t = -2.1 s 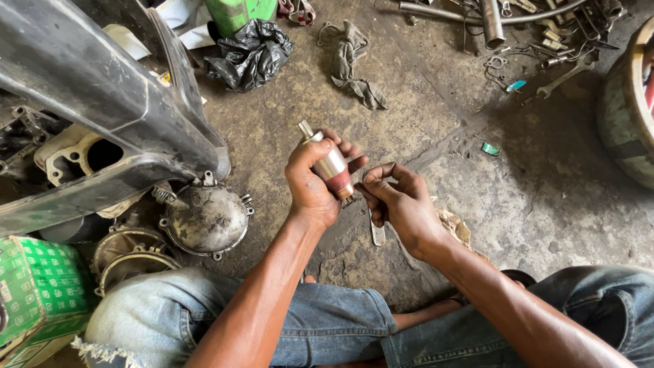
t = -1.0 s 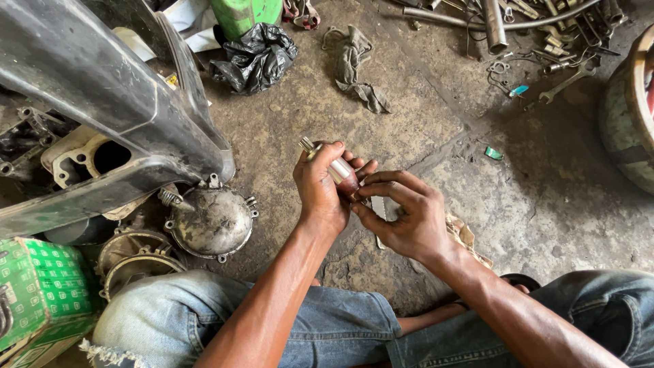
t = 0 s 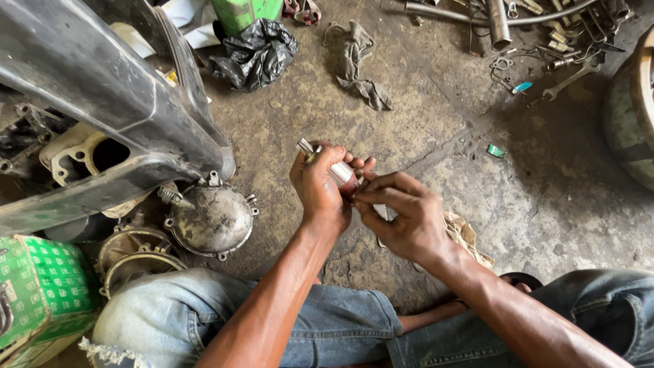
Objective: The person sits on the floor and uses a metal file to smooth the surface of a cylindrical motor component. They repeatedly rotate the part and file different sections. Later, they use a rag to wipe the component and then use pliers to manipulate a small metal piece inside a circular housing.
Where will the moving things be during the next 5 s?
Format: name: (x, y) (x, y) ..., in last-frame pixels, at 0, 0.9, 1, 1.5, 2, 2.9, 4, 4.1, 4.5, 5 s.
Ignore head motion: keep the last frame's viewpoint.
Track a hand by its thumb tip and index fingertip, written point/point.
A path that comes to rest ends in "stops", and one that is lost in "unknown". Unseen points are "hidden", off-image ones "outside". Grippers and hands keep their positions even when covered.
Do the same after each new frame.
right hand: (360, 210)/(359, 198) (364, 204)/(362, 200) (361, 206)/(359, 198) (371, 202)/(369, 193) (369, 203)/(367, 194) (372, 196)/(373, 189) (372, 197)/(370, 197) (368, 196)/(366, 196) (365, 196)/(363, 193) (362, 202)/(361, 197)

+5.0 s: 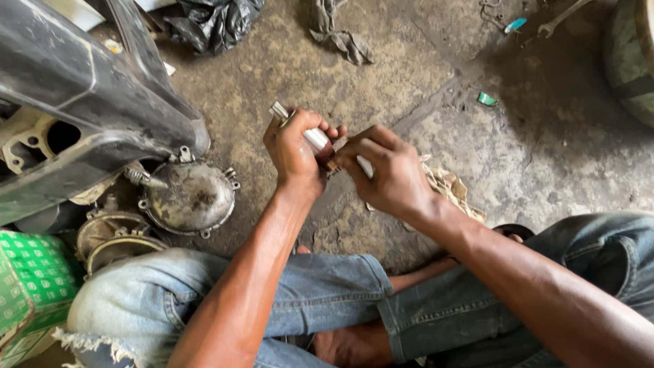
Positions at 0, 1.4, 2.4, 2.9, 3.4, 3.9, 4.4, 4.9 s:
cylindrical motor armature: (312, 137) (250, 115) (257, 119) stops
round metal housing cover: (190, 195) (190, 195) (190, 199) (204, 198) (232, 200) (243, 194) (373, 136) (355, 133)
stained beige rag: (448, 187) (448, 187) (448, 187) (448, 187) (448, 187) (456, 201) (452, 184) (430, 148)
small brown sandpaper piece: (335, 162) (391, 202) stops
left hand: (313, 118)/(308, 120) (268, 126)/(246, 117) (175, 152)/(177, 148) (199, 174)/(197, 141) (244, 145)/(211, 129) (269, 157)/(252, 168) (356, 123)/(335, 139) (358, 133)/(348, 135)
right hand: (340, 166)/(338, 160) (401, 165)/(399, 156) (401, 164)/(398, 154) (403, 164)/(405, 150) (413, 164)/(415, 151) (447, 175)/(432, 166) (475, 169)/(443, 129) (437, 144)/(419, 124)

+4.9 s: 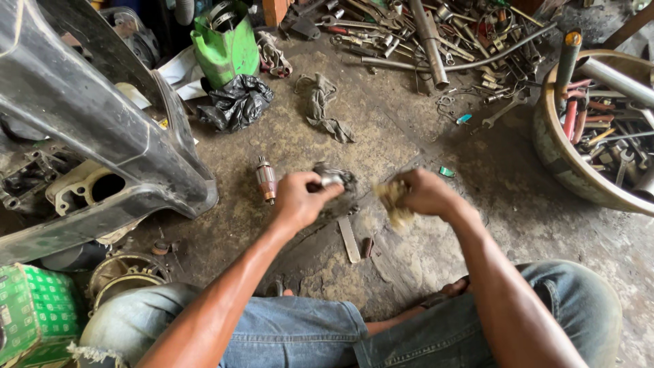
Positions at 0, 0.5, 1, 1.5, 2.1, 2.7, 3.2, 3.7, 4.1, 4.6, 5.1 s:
round metal housing cover: (337, 190) (331, 190) (342, 188) (333, 196) (340, 196) (334, 206) (343, 189) (348, 187) (349, 189) (351, 191) (316, 187)
stained beige rag: (394, 202) (344, 194) (364, 171) (349, 180) (373, 177) (345, 197) (344, 198) (348, 192) (349, 189) (339, 198) (336, 219)
left hand: (338, 189)/(331, 191) (337, 200)/(327, 195) (358, 195)/(351, 206) (343, 186)/(344, 207) (333, 192)/(337, 190) (324, 202)/(327, 199) (342, 203)/(341, 198) (342, 197)/(337, 198) (339, 193)/(331, 193) (334, 171)/(335, 193) (314, 184)/(317, 187)
right hand: (400, 200)/(387, 186) (346, 187)/(342, 190) (369, 167)/(353, 179) (349, 179)/(340, 193) (376, 180)/(391, 163) (338, 188)/(334, 200) (354, 176)/(340, 199) (349, 180)/(334, 198) (354, 181)/(345, 187) (342, 190)/(332, 195) (335, 218)/(335, 211)

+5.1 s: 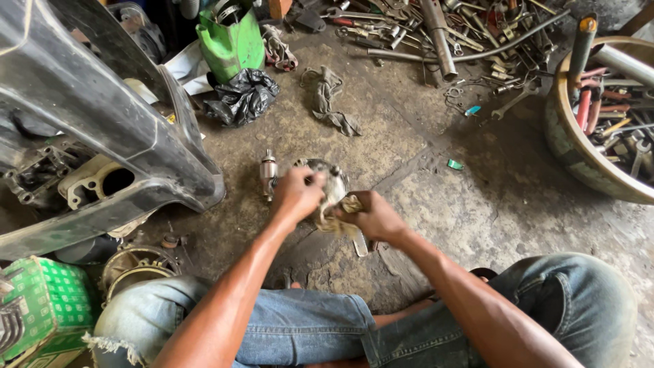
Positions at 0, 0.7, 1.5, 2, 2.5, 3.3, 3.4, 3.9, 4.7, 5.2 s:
round metal housing cover: (322, 183) (314, 176) (451, 107) (469, 101) (470, 100) (369, 178) (363, 177) (346, 198) (348, 216) (348, 216)
stained beige rag: (342, 216) (400, 200) (420, 206) stops
red-handled pliers: (583, 108) (583, 108) (583, 108) (573, 90) (600, 77) (484, 99) (463, 119) (422, 155) (418, 176) (420, 178)
left hand: (320, 180)/(323, 184) (294, 182)/(284, 185) (446, 87)/(436, 103) (476, 75)/(463, 91) (477, 70)/(463, 87) (377, 149)/(367, 161) (366, 149)/(360, 161) (339, 166)/(337, 174) (339, 184)/(344, 184) (340, 187)/(347, 187)
right hand: (341, 214)/(341, 208) (427, 203)/(416, 200) (558, 106)/(562, 106) (554, 108)/(576, 103) (599, 86)/(587, 99) (525, 150)/(494, 108) (479, 163)/(454, 130) (467, 175)/(424, 154) (472, 185)/(425, 175) (473, 186)/(426, 176)

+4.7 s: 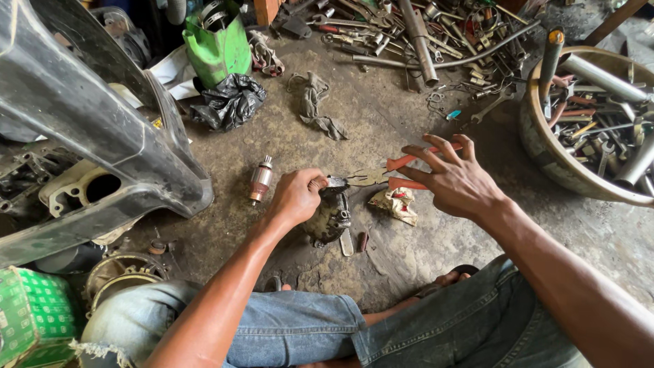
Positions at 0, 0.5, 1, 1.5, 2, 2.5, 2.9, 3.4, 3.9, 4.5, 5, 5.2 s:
round metal housing cover: (328, 215) (329, 215) (331, 217) (330, 220) (317, 225) (306, 218) (303, 218) (302, 216) (298, 203) (297, 198) (325, 205) (314, 207)
red-handled pliers: (393, 174) (395, 176) (396, 180) (396, 183) (391, 197) (379, 191) (377, 196) (379, 197) (376, 187) (371, 189) (381, 178) (378, 179)
left hand: (319, 183)/(324, 183) (320, 187)/(327, 186) (325, 186)/(332, 187) (327, 187)/(334, 189) (331, 204)/(339, 202) (322, 192)/(324, 196) (326, 194)/(323, 203) (327, 196)/(329, 199) (322, 185)/(328, 174) (320, 173)/(323, 177) (303, 159)/(309, 177) (295, 161)/(297, 178)
right hand: (443, 182)/(400, 173) (445, 183)/(401, 174) (447, 184)/(402, 177) (446, 185)/(401, 180) (430, 192)/(389, 193) (415, 194)/(374, 194) (405, 211)/(380, 200) (406, 209)/(396, 198) (404, 198)/(409, 191) (382, 207)/(402, 204) (409, 197)/(392, 182) (420, 199)/(384, 177)

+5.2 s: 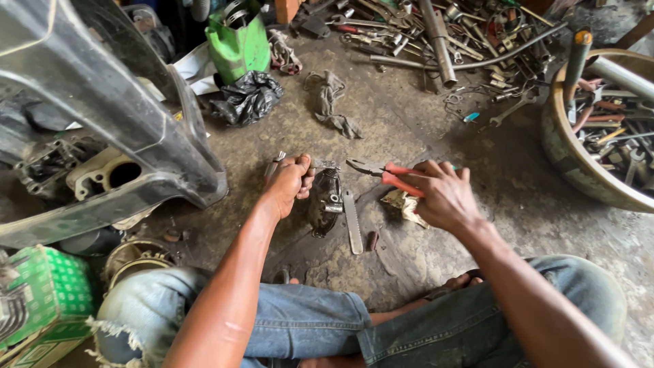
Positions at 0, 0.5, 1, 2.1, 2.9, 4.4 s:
round metal housing cover: (324, 200) (325, 206) (327, 205) (318, 208) (300, 195) (323, 180)
red-handled pliers: (388, 175) (390, 172) (387, 170) (375, 172) (366, 191) (373, 188)
left hand: (308, 155)/(309, 171) (319, 161)/(321, 176) (321, 161)/(323, 177) (317, 165)/(324, 177) (315, 158)/(318, 171) (301, 164)/(304, 179)
right hand: (429, 197)/(394, 174) (441, 177)/(400, 171) (435, 173)/(401, 173) (409, 177)/(431, 172) (388, 215)/(396, 211) (399, 217)/(383, 199)

